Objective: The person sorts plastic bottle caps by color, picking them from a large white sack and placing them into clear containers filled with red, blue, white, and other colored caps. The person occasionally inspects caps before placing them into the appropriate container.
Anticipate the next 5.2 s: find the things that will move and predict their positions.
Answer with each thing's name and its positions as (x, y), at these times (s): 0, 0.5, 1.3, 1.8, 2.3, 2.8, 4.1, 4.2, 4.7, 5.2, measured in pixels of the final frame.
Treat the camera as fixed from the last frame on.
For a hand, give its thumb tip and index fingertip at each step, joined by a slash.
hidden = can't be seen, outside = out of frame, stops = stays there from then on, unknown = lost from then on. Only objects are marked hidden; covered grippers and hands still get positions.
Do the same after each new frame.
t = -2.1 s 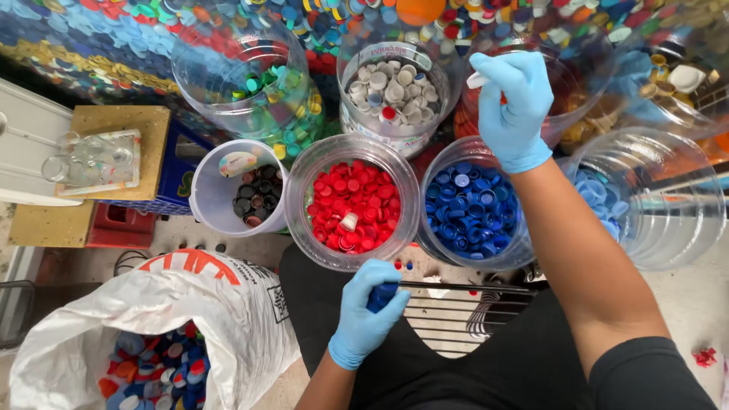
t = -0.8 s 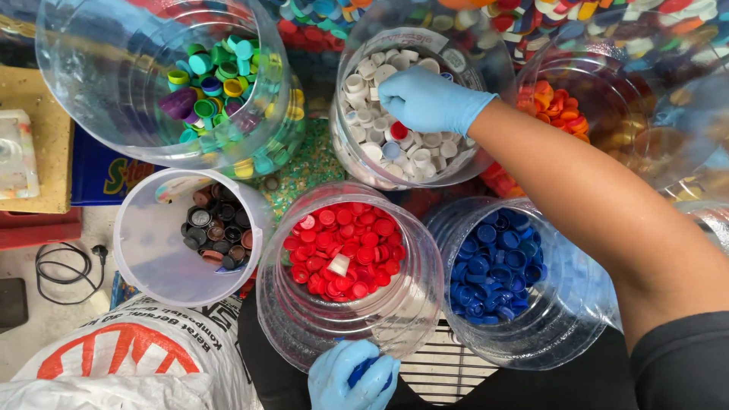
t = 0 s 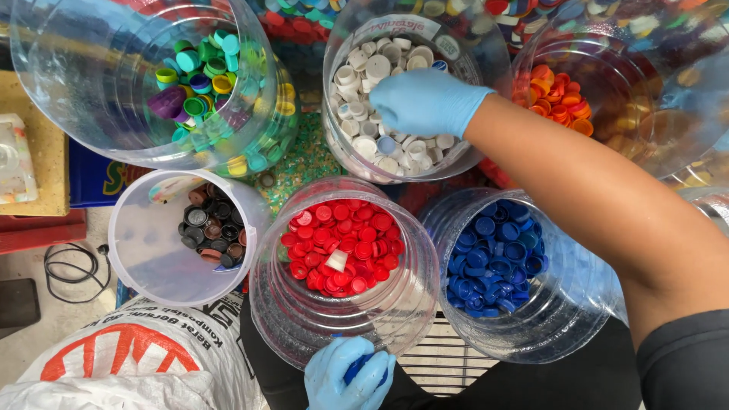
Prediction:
light blue bottle cap: (386, 145) (387, 144) hidden hidden hidden hidden outside outside hidden hidden
handful of mostly blue bottle caps: (361, 368) (363, 368) (373, 352) (366, 333) (377, 340) (383, 351) (380, 353) (380, 351) (381, 351) (376, 362)
left hand: (390, 350)/(384, 355) (391, 352)/(386, 357) (383, 327)/(381, 324) (377, 313)/(376, 308) (389, 323)/(386, 317) (392, 331)/(390, 329) (391, 332)/(393, 335) (389, 332)/(393, 338) (406, 341)/(403, 344) (384, 347)/(399, 347)
right hand: (384, 108)/(392, 111) (400, 147)/(401, 145) unknown

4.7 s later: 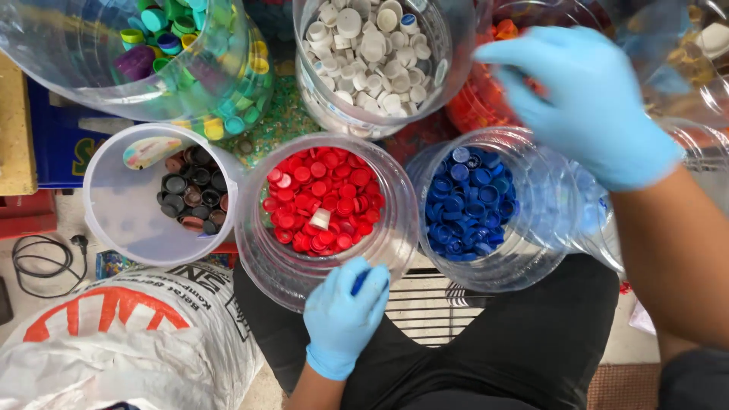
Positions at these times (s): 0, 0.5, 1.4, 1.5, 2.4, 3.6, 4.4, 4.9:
handful of mostly blue bottle caps: (360, 282) (355, 291) (349, 300) (351, 300) (362, 284) (368, 284) (363, 272) (369, 262)
left hand: (383, 272)/(380, 274) (362, 278)/(376, 275) (365, 284)/(374, 281) (367, 284)/(374, 280) (368, 269)/(371, 251) (383, 271)/(372, 244) (390, 272)/(370, 259) (369, 268)/(369, 249)
right hand: (503, 62)/(476, 56) (430, 72)/(408, 99) (388, 37)/(376, 57) (366, 38)/outside (427, 76)/(401, 40) (403, 300)/(403, 261) (497, 244)/(533, 213) (365, 283)/(369, 263)

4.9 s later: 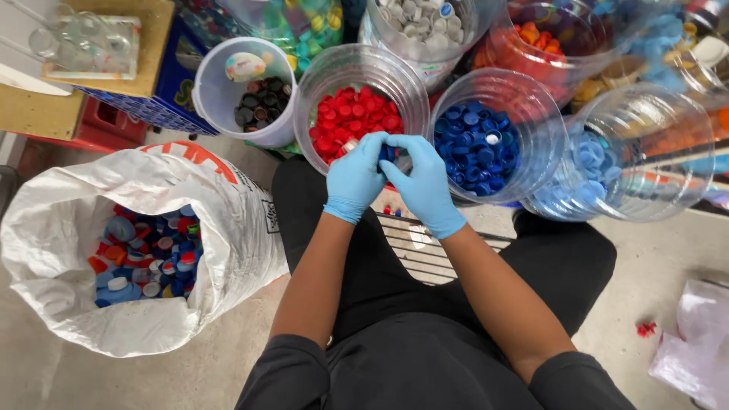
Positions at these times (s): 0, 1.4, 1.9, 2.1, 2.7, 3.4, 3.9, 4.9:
handful of mostly blue bottle caps: (386, 154) (377, 158) (350, 137) (389, 168) (428, 192) (424, 202) (409, 202) (424, 208)
light blue bottle cap: hidden hidden hidden (391, 173) (438, 185) (421, 182) (407, 186) hidden
left hand: (386, 160)/(389, 140) (386, 158)/(379, 114) (368, 129)/(357, 99) (393, 135)/(389, 116) (435, 162)/(440, 158) (420, 174)/(434, 177) (386, 172)/(417, 188) (416, 179)/(434, 202)
right hand: (381, 161)/(387, 139) (389, 155)/(388, 133) (476, 145)/(510, 106) (399, 192)/(414, 162) (443, 191)/(451, 161) (503, 150)/(490, 139) (431, 117)/(411, 74) (651, 135)/(682, 129)

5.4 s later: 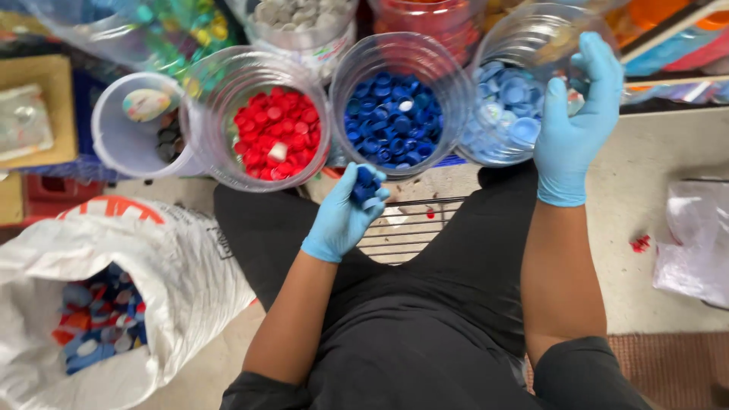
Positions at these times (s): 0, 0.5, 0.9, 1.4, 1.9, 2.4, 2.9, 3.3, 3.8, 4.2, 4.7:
handful of mostly blue bottle caps: (364, 186) (370, 192) (368, 197) (369, 196) (364, 205) (367, 208) (369, 215) (368, 216) (367, 216) hidden hidden
dark blue bottle cap: hidden hidden hidden hidden hidden hidden hidden hidden (404, 143) (428, 120) hidden
dark blue bottle cap: hidden hidden hidden hidden hidden hidden hidden hidden hidden (360, 192) (404, 199)
left hand: (353, 163)/(373, 174) (366, 171)/(379, 168) (366, 180)/(381, 170) (368, 193)/(375, 164) (370, 200)/(379, 168) (371, 191)/(383, 169) (370, 185)/(385, 176) (391, 199)/(400, 179) (369, 189)/(389, 185) (363, 206)/(374, 166) (365, 185)/(375, 171)
right hand: (562, 80)/(586, 39) (374, 192)/(359, 153) (389, 150)/(390, 109) (377, 182)/(362, 153) (464, 129)/(459, 123) (435, 147)/(427, 119) (375, 216)/(357, 182) (373, 225)/(362, 206) (399, 153)/(402, 120) (417, 127)/(440, 103) (360, 195)/(349, 170)

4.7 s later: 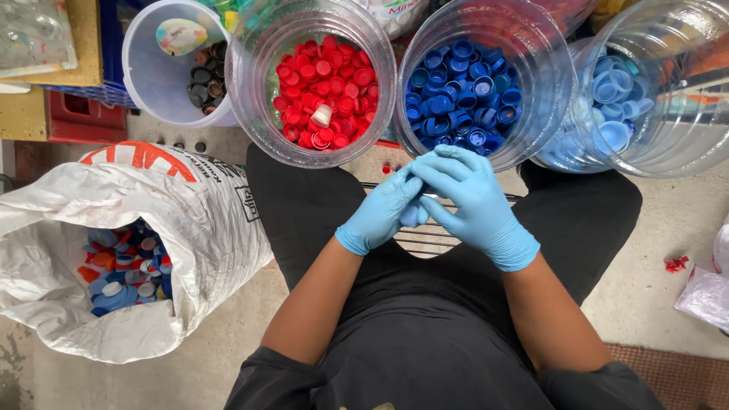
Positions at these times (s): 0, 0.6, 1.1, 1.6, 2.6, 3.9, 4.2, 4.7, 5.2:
dark blue bottle cap: (472, 213) (594, 270) hidden hidden hidden hidden hidden hidden hidden
pale blue bottle cap: hidden hidden (429, 262) (426, 212) hidden hidden hidden hidden hidden
handful of mixed bottle caps: hidden hidden hidden hidden hidden (65, 276) (63, 258) (331, 131) (470, 77)
left hand: (421, 179)/(436, 164) (417, 197)/(447, 167) (387, 172)/(425, 150) (328, 163)/(333, 127) (189, 228)/(155, 209) (90, 267)/(84, 264) (84, 249)/(67, 231) (347, 140)/(375, 81) (493, 104)/(540, 0)
right hand: (417, 195)/(413, 167) (553, 275)/(629, 265) (503, 200)/(502, 179) (440, 214)/(429, 211) (434, 208)/(435, 187) (433, 214)/(430, 193) (432, 210)/(435, 186) (430, 207)/(431, 186) (425, 209)/(432, 195)

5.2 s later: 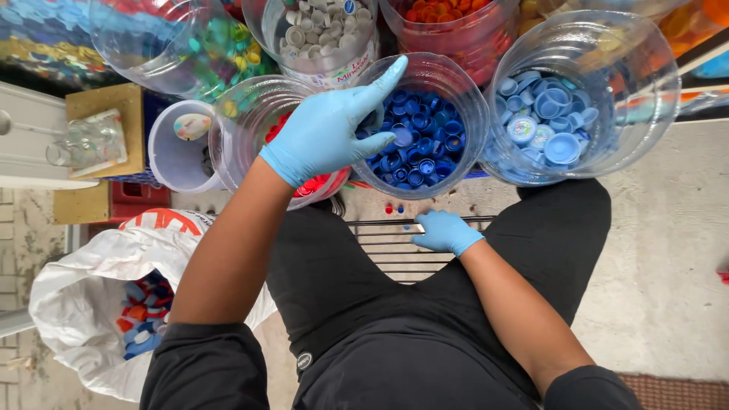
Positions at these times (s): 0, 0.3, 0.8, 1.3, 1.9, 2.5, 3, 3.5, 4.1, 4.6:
handful of mixed bottle caps: (371, 121) (365, 112) (387, 149) (389, 202) (371, 213) (383, 227) (379, 227) (382, 225) (386, 223) (395, 221)
black bottle cap: hidden hidden hidden hidden hidden (432, 135) (216, 103) hidden hidden hidden
left hand: (399, 138)/(405, 59) (378, 133)/(405, 61) (402, 171)/(417, 109) (394, 219)/(399, 136) (392, 224)/(384, 173) (403, 227)/(401, 225) (391, 226)/(378, 233) (363, 196)/(373, 217) (376, 187)/(397, 207) (390, 192)/(408, 203)
right hand: (410, 240)/(419, 227) (411, 242)/(418, 227) (414, 210)/(410, 188) (388, 202)/(391, 176) (427, 154)/(447, 126) (429, 147)/(430, 128) (232, 108)/(225, 111) (191, 117)/(193, 123) (375, 226)/(355, 201) (383, 223)/(368, 202)

